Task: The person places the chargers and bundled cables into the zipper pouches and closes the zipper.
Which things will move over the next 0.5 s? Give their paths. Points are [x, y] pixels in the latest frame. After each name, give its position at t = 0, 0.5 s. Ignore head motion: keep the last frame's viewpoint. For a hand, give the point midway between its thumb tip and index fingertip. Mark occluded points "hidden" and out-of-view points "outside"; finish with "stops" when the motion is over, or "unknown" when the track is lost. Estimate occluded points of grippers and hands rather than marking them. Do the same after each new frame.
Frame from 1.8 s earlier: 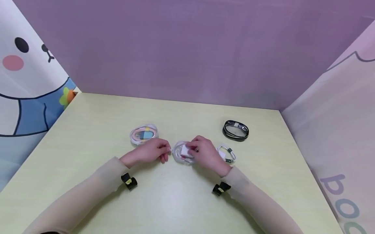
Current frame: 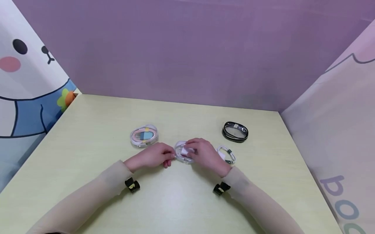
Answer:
left hand: [173, 159] [169, 150]

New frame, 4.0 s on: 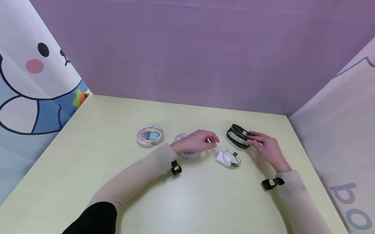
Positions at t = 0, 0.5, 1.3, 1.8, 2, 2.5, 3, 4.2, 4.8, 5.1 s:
coiled white cable with green ties: [232, 157] [232, 157] [230, 156] [230, 151] [230, 152] [234, 145] [235, 142] [233, 144] stops
left hand: [216, 144] [221, 151] [223, 154] [224, 149] [224, 149] [228, 141] [227, 140] [225, 144] stops

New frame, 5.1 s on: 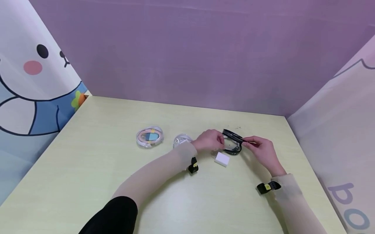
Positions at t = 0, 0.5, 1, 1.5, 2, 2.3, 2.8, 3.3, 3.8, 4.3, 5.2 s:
clear zipper pouch with black trim: [232, 142] [232, 143] [232, 143] [231, 142] [232, 142] [232, 142] [232, 142] [231, 142] [229, 142] [227, 146] [227, 148]
white wall charger: [222, 159] [222, 159] [222, 159] [223, 159] [225, 154] [226, 146] [229, 144] [228, 143] [228, 144] [226, 148] [227, 148]
left hand: [223, 147] [222, 150] [221, 157] [219, 159] [221, 154] [223, 146] [225, 142] [225, 141] [218, 135] [220, 134] [218, 141]
right hand: [242, 142] [242, 141] [243, 141] [243, 142] [243, 142] [242, 142] [242, 142] [242, 142] [242, 143] [237, 151] [235, 155]

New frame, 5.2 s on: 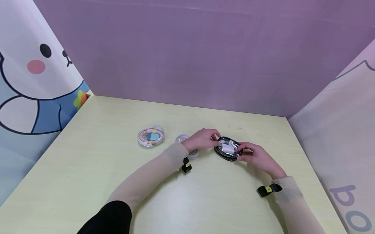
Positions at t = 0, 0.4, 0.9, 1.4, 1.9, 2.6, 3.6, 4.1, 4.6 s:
left hand: [220, 141] [219, 142] [220, 143] [222, 153] [221, 155] [221, 155] [222, 159] stops
right hand: [236, 156] [238, 154] [237, 151] [237, 146] [235, 149] [237, 149] [238, 152] [240, 158] [239, 164]

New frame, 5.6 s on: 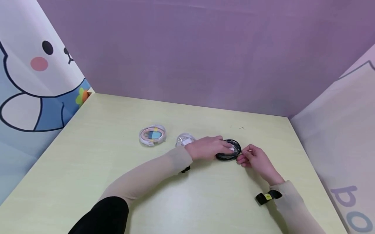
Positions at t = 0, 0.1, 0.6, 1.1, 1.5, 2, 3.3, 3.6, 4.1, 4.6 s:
right hand: [241, 153] [241, 152] [240, 151] [240, 153] [239, 157] [236, 161] [239, 154] [238, 160] [239, 159] [242, 152]

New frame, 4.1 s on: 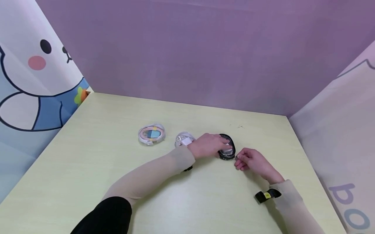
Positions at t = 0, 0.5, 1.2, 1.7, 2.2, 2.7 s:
right hand: [238, 158] [240, 151] [241, 155] [241, 158] [239, 161] [237, 162]

